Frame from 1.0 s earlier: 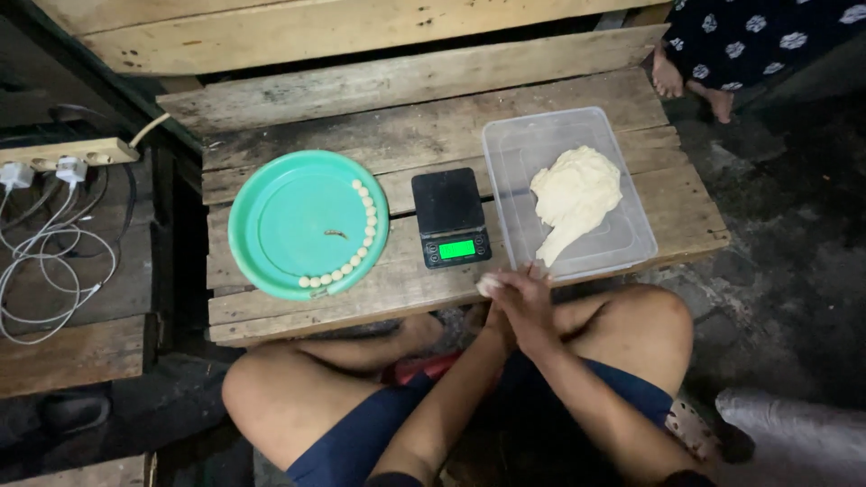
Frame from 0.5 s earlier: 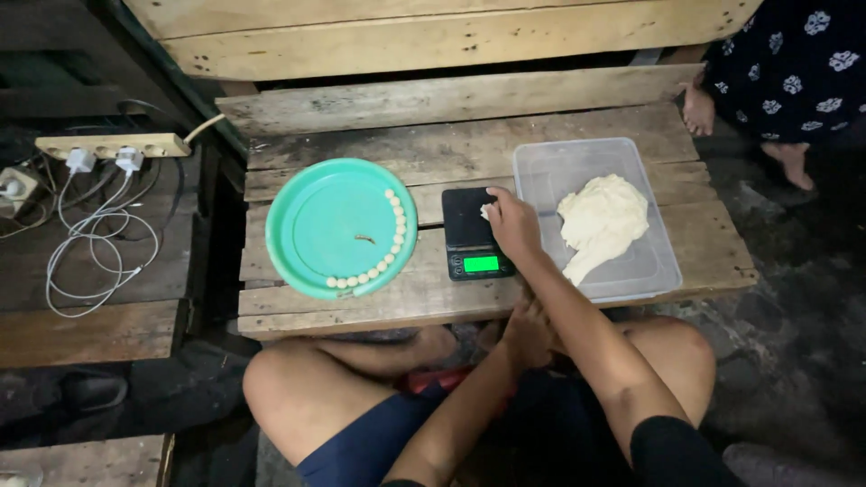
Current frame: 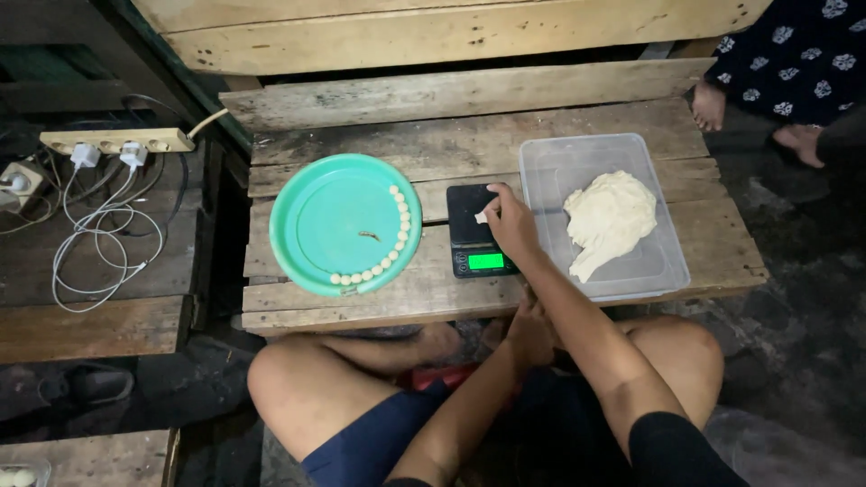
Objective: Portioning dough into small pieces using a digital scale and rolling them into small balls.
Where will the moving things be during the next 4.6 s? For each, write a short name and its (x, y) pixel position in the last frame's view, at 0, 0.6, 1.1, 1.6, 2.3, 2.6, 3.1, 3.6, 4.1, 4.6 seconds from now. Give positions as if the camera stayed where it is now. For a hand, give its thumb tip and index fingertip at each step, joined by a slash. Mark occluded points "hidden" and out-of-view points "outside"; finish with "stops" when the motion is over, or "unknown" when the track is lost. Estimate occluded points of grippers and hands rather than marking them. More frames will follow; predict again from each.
left hand: (559, 346)/(568, 311) (559, 351)/(567, 313) (573, 352)/(578, 303) (478, 386)/(474, 367) (550, 353)/(560, 318) (560, 361)/(563, 308) (553, 364)/(558, 317) (551, 356)/(556, 320) (552, 351)/(556, 321) (536, 373)/(557, 334)
right hand: (489, 211)/(489, 189) (492, 212)/(487, 193) (524, 211)/(519, 201) (572, 280)/(581, 268) (610, 277)/(612, 274) (588, 277)/(592, 279) (499, 233)/(512, 220) (483, 227)/(486, 219) (489, 216)/(483, 216) (567, 243)/(573, 232)

